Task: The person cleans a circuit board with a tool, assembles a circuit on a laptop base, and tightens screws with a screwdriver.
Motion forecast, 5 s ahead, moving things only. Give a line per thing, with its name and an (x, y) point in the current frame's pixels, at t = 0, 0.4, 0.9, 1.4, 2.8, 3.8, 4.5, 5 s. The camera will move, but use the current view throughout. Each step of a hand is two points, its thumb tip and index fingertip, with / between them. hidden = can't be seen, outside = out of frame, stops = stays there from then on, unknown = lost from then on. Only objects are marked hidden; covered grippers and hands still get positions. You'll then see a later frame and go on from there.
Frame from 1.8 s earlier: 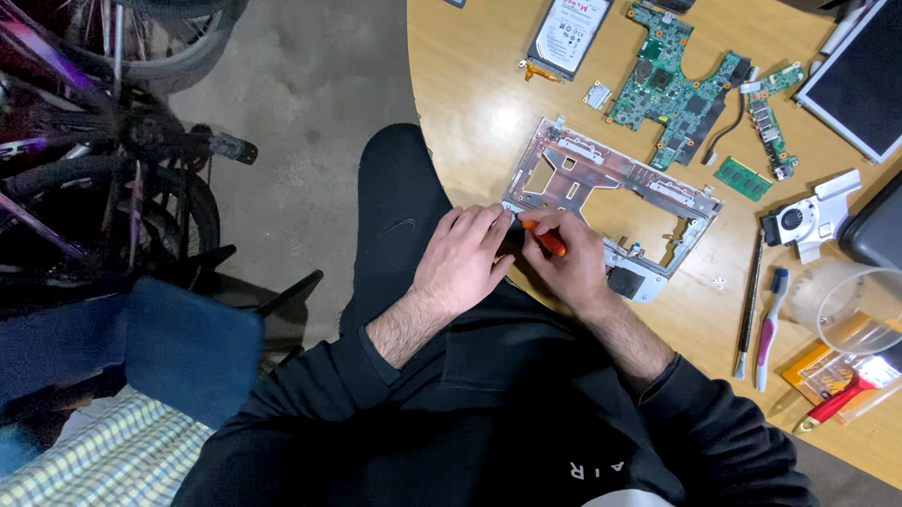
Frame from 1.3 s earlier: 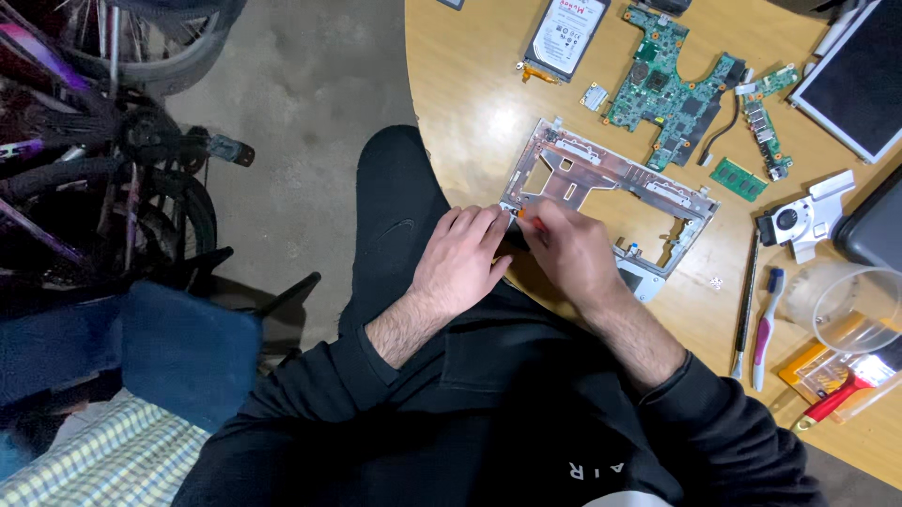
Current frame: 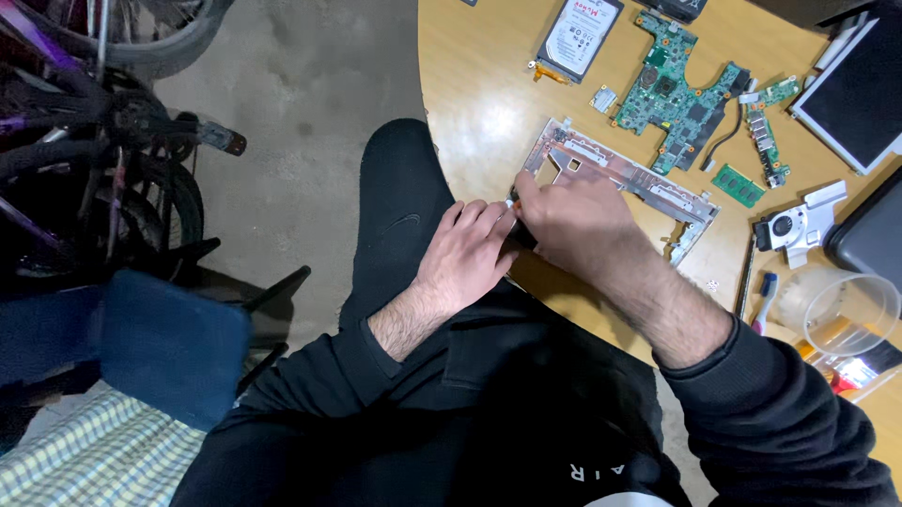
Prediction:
right hand: (530, 200)/(539, 191) (522, 199)/(520, 192) (529, 196)/(528, 191) (521, 206)/(528, 202) (517, 203)/(522, 196) (532, 198)/(559, 180) (515, 195)/(550, 198) (510, 203)/(517, 194)

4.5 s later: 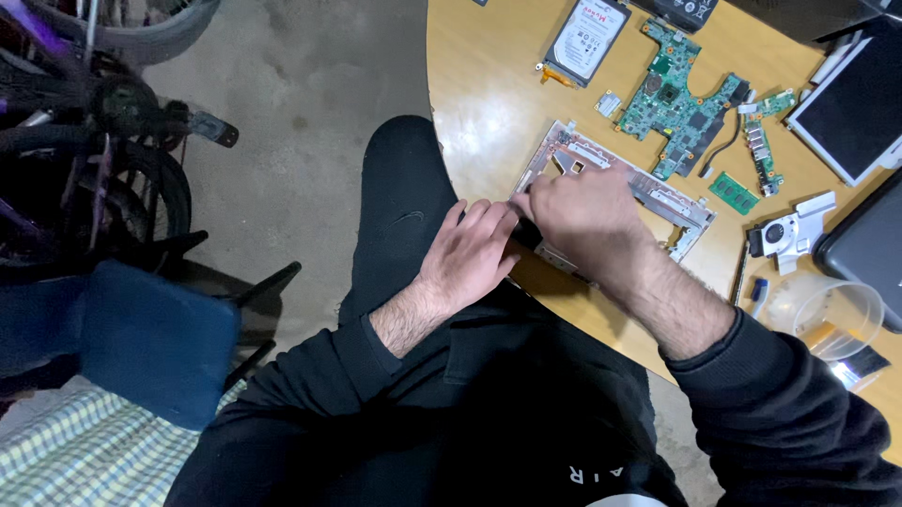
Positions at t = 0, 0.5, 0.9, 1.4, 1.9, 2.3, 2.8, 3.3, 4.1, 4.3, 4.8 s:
orange-handled screwdriver: hidden hidden hidden (516, 200) (527, 206) (532, 200) (533, 195) (531, 201) (527, 209) (546, 229) (584, 272)
right hand: (523, 195)/(556, 199) (517, 202)/(524, 194) (530, 205)/(522, 197) (533, 207)/(544, 191) (528, 199)/(549, 190) (529, 196)/(556, 203) (539, 199)/(558, 194) (532, 200)/(556, 199) (535, 209)/(546, 198) (536, 196)/(551, 195) (530, 203)/(538, 199)

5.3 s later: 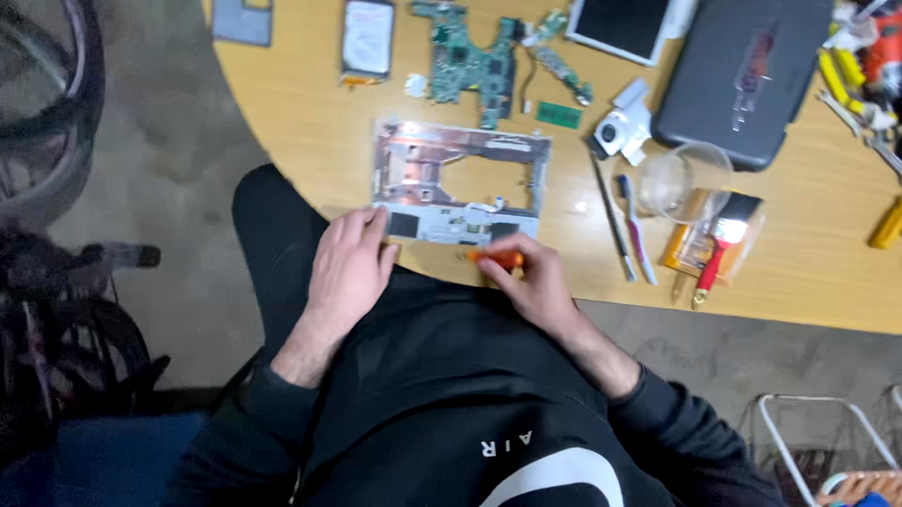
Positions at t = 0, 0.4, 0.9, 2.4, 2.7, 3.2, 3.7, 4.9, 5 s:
orange-handled screwdriver: (499, 259) (610, 262) (603, 251) (613, 250) (618, 253) (601, 249) (595, 250) stops
left hand: (394, 247)/(383, 212) (413, 248)/(408, 224) (565, 260)/(566, 246) (592, 214)/(590, 205) (539, 237)/(545, 231) (560, 234)/(569, 217) (555, 233)/(557, 228) (556, 239)/(550, 230) (545, 242)/(536, 228)
right hand: (477, 262)/(484, 250) (582, 250)/(610, 255) (591, 238)/(608, 245) (597, 236)/(616, 244) (602, 240)/(619, 240) (590, 239)/(593, 243) (582, 239)/(586, 242) (570, 244)/(581, 248) (570, 243)/(581, 247)

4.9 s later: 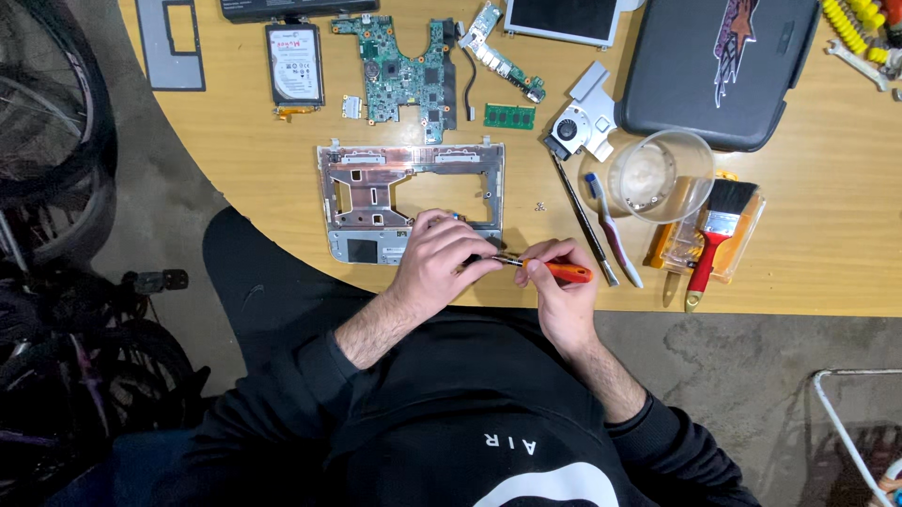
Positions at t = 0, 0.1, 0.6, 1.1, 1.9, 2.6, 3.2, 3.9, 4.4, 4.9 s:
orange-handled screwdriver: (552, 269) (552, 267) (502, 260) (492, 250) (493, 247) (492, 247) (490, 249) (494, 244) (495, 242) (488, 245)
left hand: (502, 260)/(494, 252) (492, 264)/(481, 251) (424, 299)/(421, 269) (440, 286)/(439, 243) (440, 283)/(439, 243) stops
right hand: (526, 260)/(540, 263) (527, 258)/(541, 261) (473, 259)/(491, 253) (463, 243)/(474, 240) (466, 241)/(477, 239) (463, 239)/(476, 239) (463, 240)/(476, 239) (468, 237)/(481, 237) (468, 235)/(481, 236) (456, 238)/(473, 238)

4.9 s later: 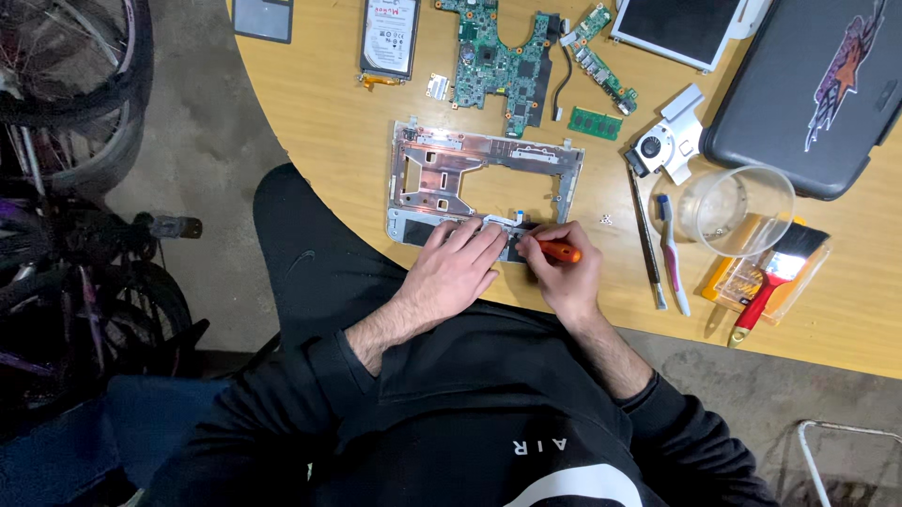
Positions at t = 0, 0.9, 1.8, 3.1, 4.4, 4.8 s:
orange-handled screwdriver: (552, 249) (520, 232) (523, 231) hidden (622, 291) (636, 274)
left hand: (496, 273)/(504, 237) (495, 270)/(504, 236) (494, 274)/(504, 237) (493, 276)/(499, 235) (501, 271)/(503, 236) (570, 281)/(581, 254)
right hand: (522, 236)/(538, 239) (518, 248)/(540, 233) (529, 232)/(547, 232) (521, 238)/(541, 244) (636, 282)/(619, 286) (617, 254)/(636, 264)

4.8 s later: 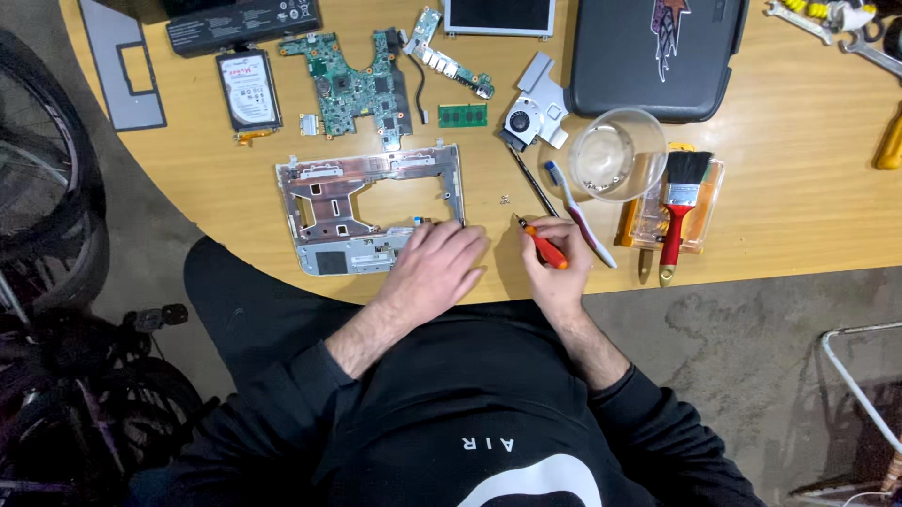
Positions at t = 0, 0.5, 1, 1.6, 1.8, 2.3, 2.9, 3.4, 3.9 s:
left hand: (484, 269)/(486, 241) (499, 212)/(503, 197) (513, 200)/(509, 201) (510, 200)/(508, 203) (506, 212)/(505, 202) (503, 216)/(504, 205) (505, 216)/(502, 214) (504, 217)/(503, 213) (425, 287)/(420, 282)
right hand: (519, 230)/(540, 235) (521, 223)/(536, 229) (522, 223)/(535, 227) (530, 228)/(544, 234) (527, 232)/(546, 236) (520, 237)/(537, 242) (520, 237)/(534, 244) (522, 237)/(538, 242) (507, 241)/(528, 249)

